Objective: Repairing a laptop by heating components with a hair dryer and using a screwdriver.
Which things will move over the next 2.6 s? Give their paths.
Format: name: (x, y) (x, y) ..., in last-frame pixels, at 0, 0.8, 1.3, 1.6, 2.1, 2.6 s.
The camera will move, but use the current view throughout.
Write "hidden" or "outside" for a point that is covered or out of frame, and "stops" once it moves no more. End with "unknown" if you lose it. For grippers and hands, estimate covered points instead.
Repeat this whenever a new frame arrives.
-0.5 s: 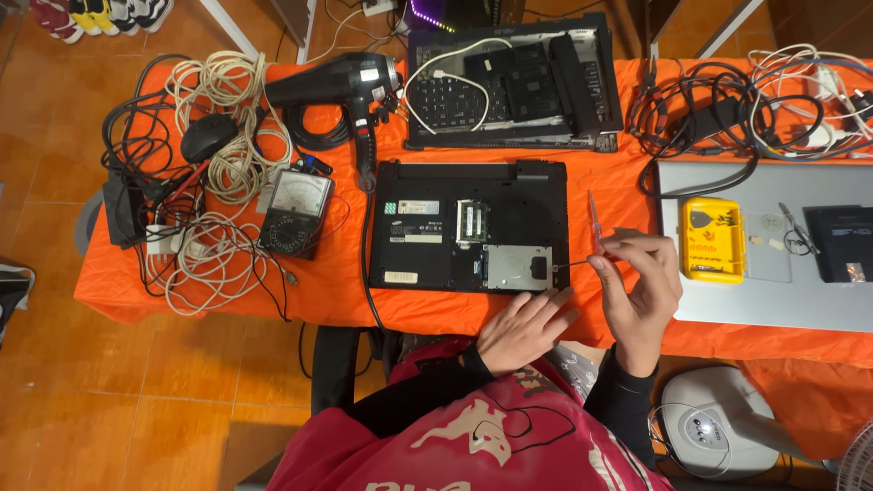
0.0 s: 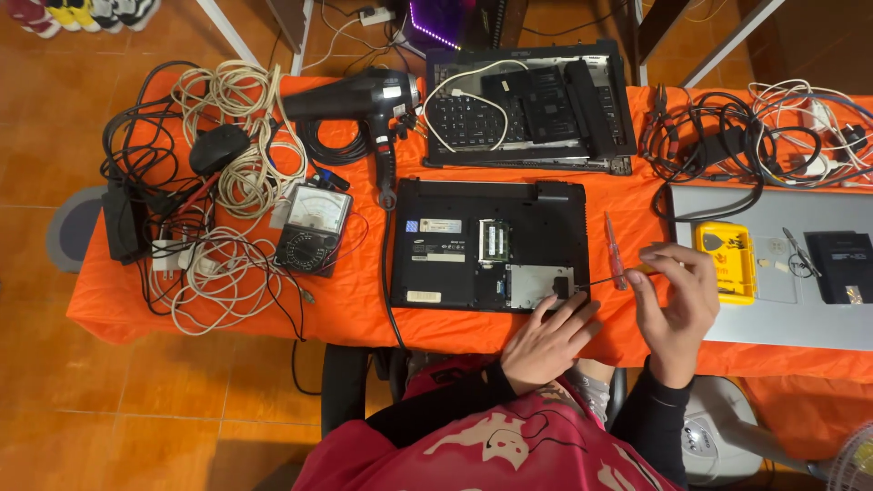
yellow-handled screwdriver: (623, 276) (627, 277) (629, 283) (640, 279) (641, 280) (624, 285)

